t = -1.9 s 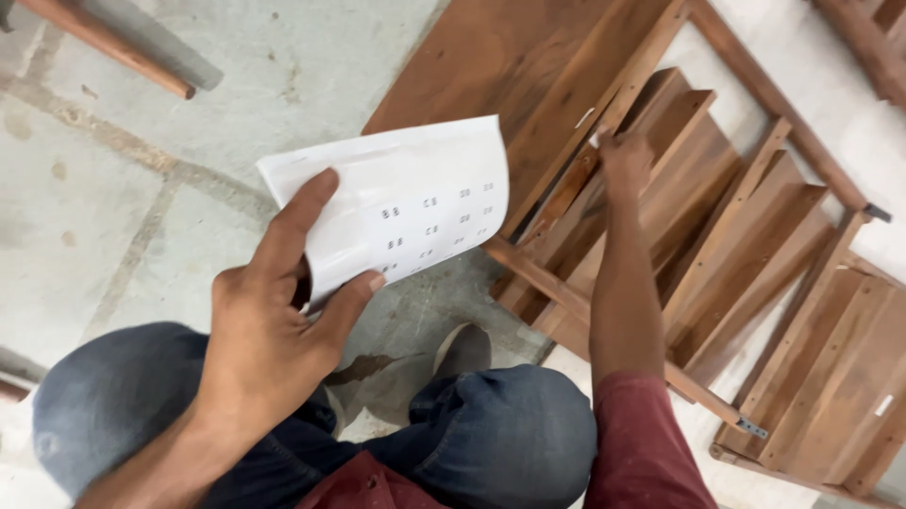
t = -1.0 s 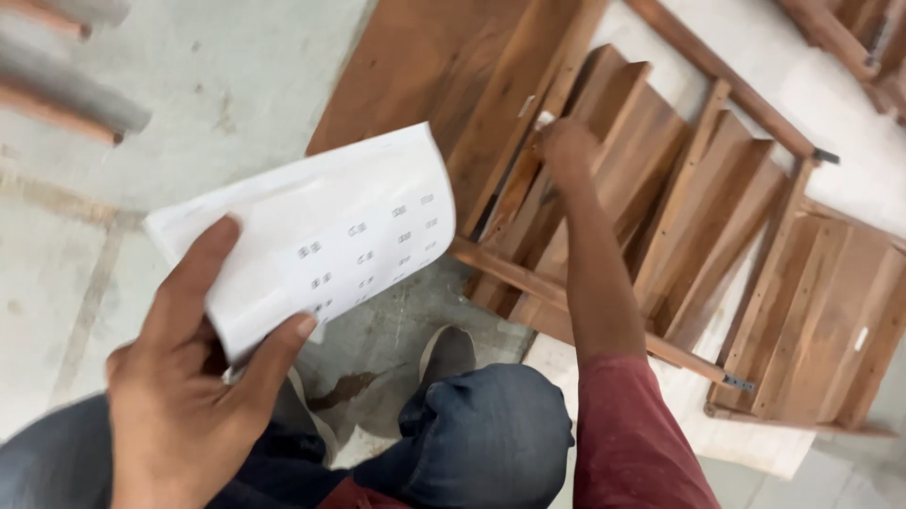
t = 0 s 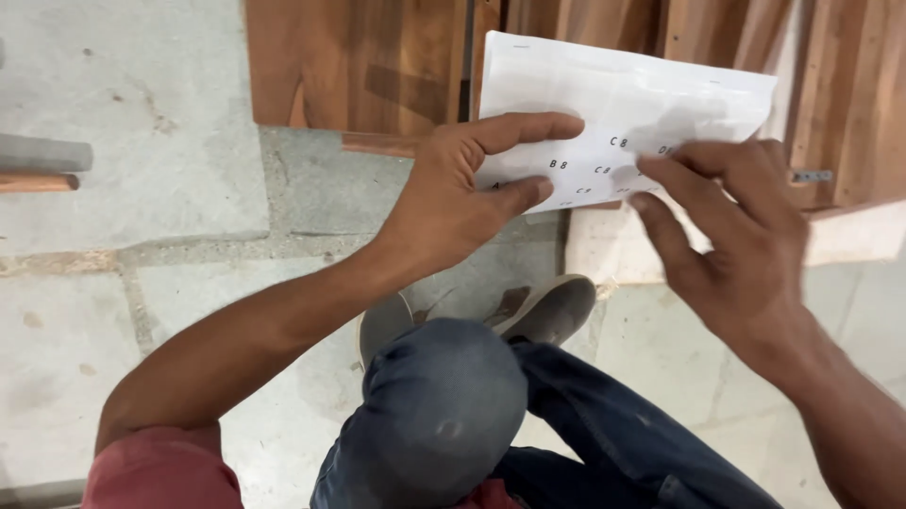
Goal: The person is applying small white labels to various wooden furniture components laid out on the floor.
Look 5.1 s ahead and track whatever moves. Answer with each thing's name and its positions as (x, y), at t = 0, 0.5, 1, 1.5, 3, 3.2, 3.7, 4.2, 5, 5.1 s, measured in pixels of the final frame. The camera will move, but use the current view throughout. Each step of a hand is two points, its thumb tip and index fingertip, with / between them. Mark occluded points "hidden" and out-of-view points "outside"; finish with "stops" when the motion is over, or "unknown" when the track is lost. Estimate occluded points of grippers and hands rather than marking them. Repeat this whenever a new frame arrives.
stapled white label sheets: (616, 124) (584, 116) (575, 116) (550, 155) (509, 173) (533, 171) (454, 212) (417, 183) (365, 207) (355, 205)
small white label: hidden hidden hidden hidden hidden (536, 165) (468, 214) (502, 211) hidden hidden
left hand: (547, 191)/(579, 133) (548, 194)/(595, 95) (540, 190)/(591, 115) (523, 227)/(548, 138) (508, 234)/(502, 131) (530, 228)/(504, 124) (473, 265)/(422, 173) (433, 259)/(371, 177) (397, 266)/(318, 198) (392, 264)/(311, 200)
right hand: (638, 198)/(648, 166) (576, 166)/(586, 125) (567, 176)/(584, 143) (549, 197)/(572, 175) (532, 183)/(535, 162) (550, 171)/(547, 141) (483, 215)/(467, 195) (509, 183)/(503, 167) (559, 13)/(558, 8) (555, 20)/(554, 16)

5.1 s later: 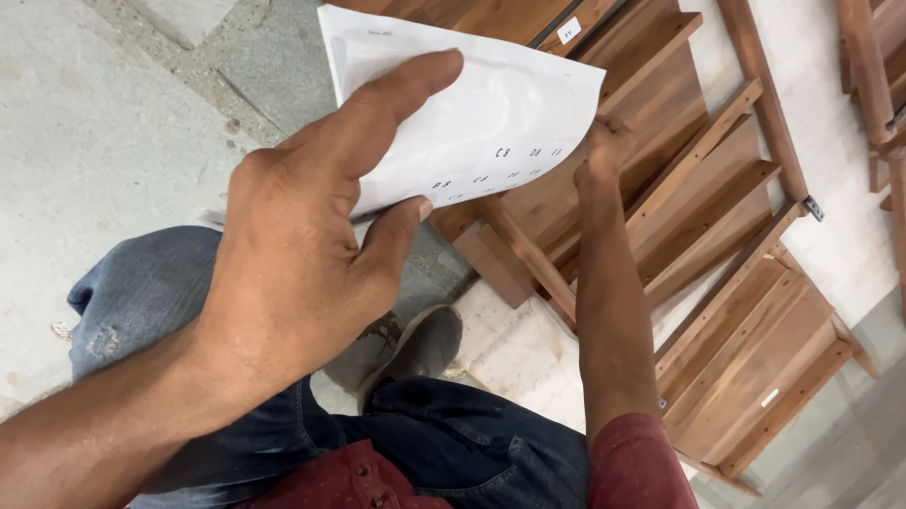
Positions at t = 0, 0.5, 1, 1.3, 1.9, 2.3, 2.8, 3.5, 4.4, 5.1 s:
stapled white label sheets: (460, 116) (459, 113) (449, 121) (453, 123) (470, 123) (464, 117) (467, 136) (479, 129) stops
left hand: (419, 200)/(442, 69) (419, 200)/(440, 66) (416, 209)/(429, 78) (416, 212)/(432, 81) (426, 215)/(446, 81) (421, 207)/(444, 76) (424, 227)/(444, 98) (436, 217)/(460, 92) stops
right hand: (583, 118)/(583, 115) (586, 120)/(582, 114) (584, 117)/(610, 116) (588, 124)/(589, 129) (619, 119)/(622, 116) (596, 132)/(599, 129) (563, 155)/(577, 126) (600, 126)/(600, 115) (630, 107)/(593, 114) (597, 114)/(626, 89)

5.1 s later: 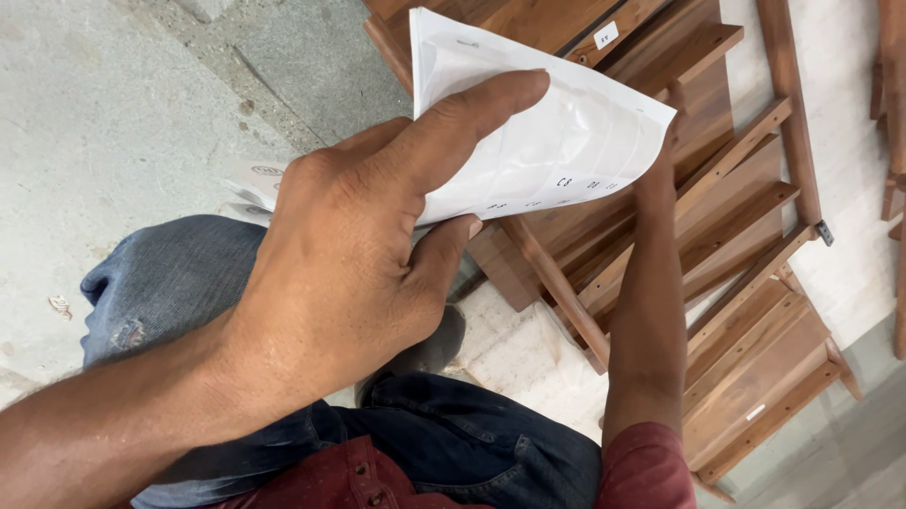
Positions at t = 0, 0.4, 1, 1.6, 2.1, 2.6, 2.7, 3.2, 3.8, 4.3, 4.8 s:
stapled white label sheets: (535, 127) (537, 118) (407, 162) (515, 34) (503, 42) (513, 47) (512, 49) (511, 55) (511, 61) stops
small white label: hidden hidden (614, 122) hidden hidden hidden hidden hidden hidden (613, 133) (623, 140)
left hand: (477, 216)/(527, 81) (470, 213)/(527, 70) (487, 182)/(533, 149) (528, 117)/(513, 117) (516, 119)/(556, 112) (523, 118)/(555, 111) (523, 120)/(551, 113) (520, 122)/(535, 119) (524, 129)/(524, 129) (528, 133)/(528, 136) (530, 141)/(533, 142)
right hand: (627, 110)/(660, 87) (601, 143)/(617, 108) (624, 144)/(611, 103) (597, 112)/(610, 121) (616, 107)/(617, 120) (614, 119)/(614, 128) (616, 117)/(612, 128) (614, 123)/(614, 136) (617, 128)/(616, 141) (626, 124)/(615, 156) (614, 138)/(622, 148)

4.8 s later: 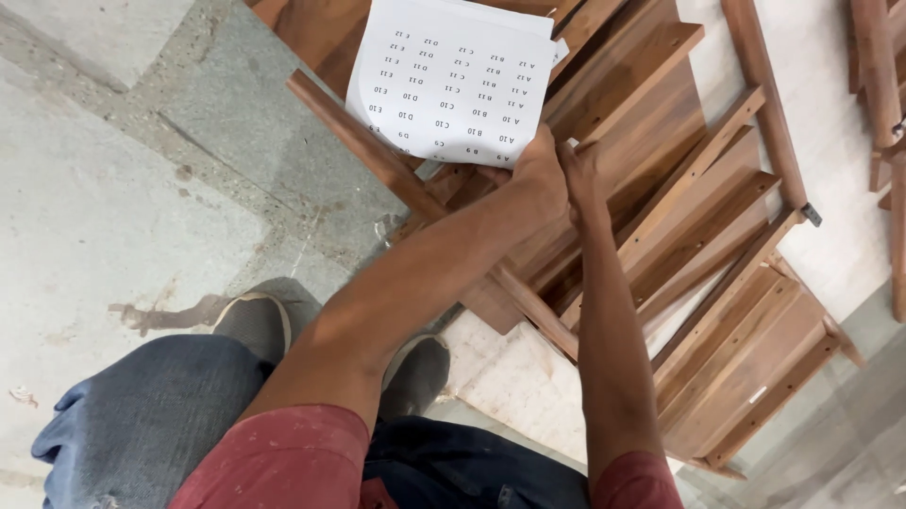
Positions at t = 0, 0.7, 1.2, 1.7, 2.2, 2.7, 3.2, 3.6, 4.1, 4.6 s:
stapled white label sheets: (453, 85) (446, 74) (491, 7) (797, 264) (838, 377) (709, 293) (587, 263) (587, 262) (638, 276) (628, 278)
small white label: (572, 144) (584, 117) stops
left hand: (481, 158)/(485, 157) (485, 156)/(500, 152) (589, 48)/(677, 13) (803, 281)/outside (782, 363)/outside (631, 344)/(775, 312) (522, 331)/(587, 300) (492, 332)/(607, 255) (526, 309)/(727, 270) (540, 349)/(758, 404)
right hand: (566, 138)/(577, 144) (556, 143)/(572, 149) (667, 154)/(687, 135) (891, 291)/outside (863, 411)/outside (626, 312)/(670, 313) (540, 320)/(581, 300) (531, 315)/(570, 305) (559, 316)/(608, 296) (557, 335)/(597, 318)

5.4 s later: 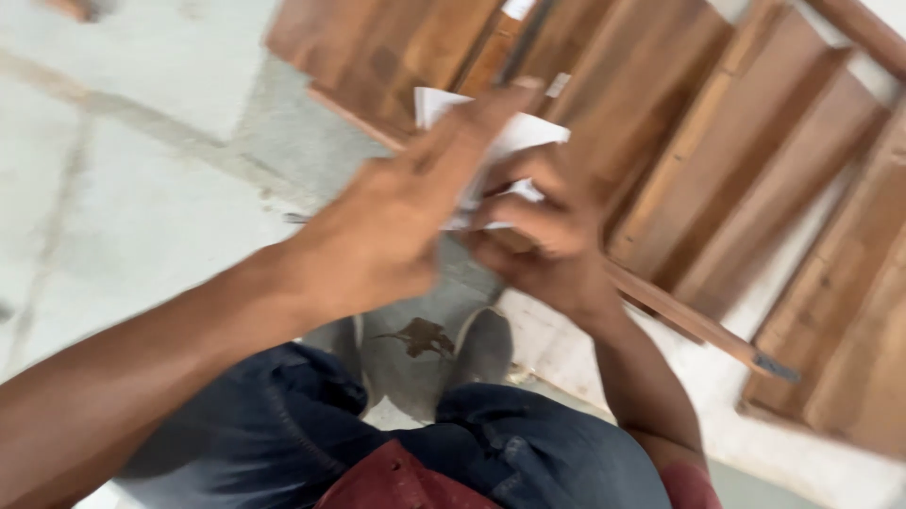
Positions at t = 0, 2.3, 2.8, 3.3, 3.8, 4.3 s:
stapled white label sheets: (488, 148) (330, 145) (337, 143) (360, 141) (372, 141) (378, 157)
left hand: (430, 227)/(523, 87) (288, 192)/(307, 101) (287, 190)/(315, 92) (301, 194)/(330, 94) (315, 194)/(342, 85) (320, 193)/(353, 102)
right hand: (469, 237)/(475, 218) (670, 158)/(676, 157) (668, 163)/(691, 166) (675, 146)/(687, 167) stops

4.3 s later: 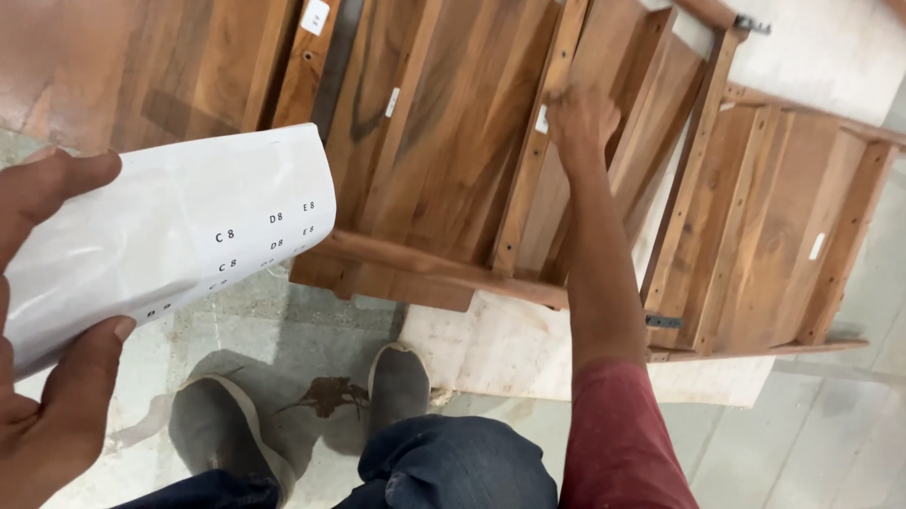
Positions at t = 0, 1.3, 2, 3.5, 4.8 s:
stapled white label sheets: (184, 229) (239, 198) (227, 196) outside (284, 287)
left hand: (108, 301)/(105, 168) (170, 282)/(142, 115) (164, 290)/(109, 109) outside (238, 364)/(227, 288)
right hand: (551, 96)/(562, 112) (567, 90)/(572, 108) (531, 147)/(540, 151) (689, 266)/(677, 264) (557, 321)/(568, 318)

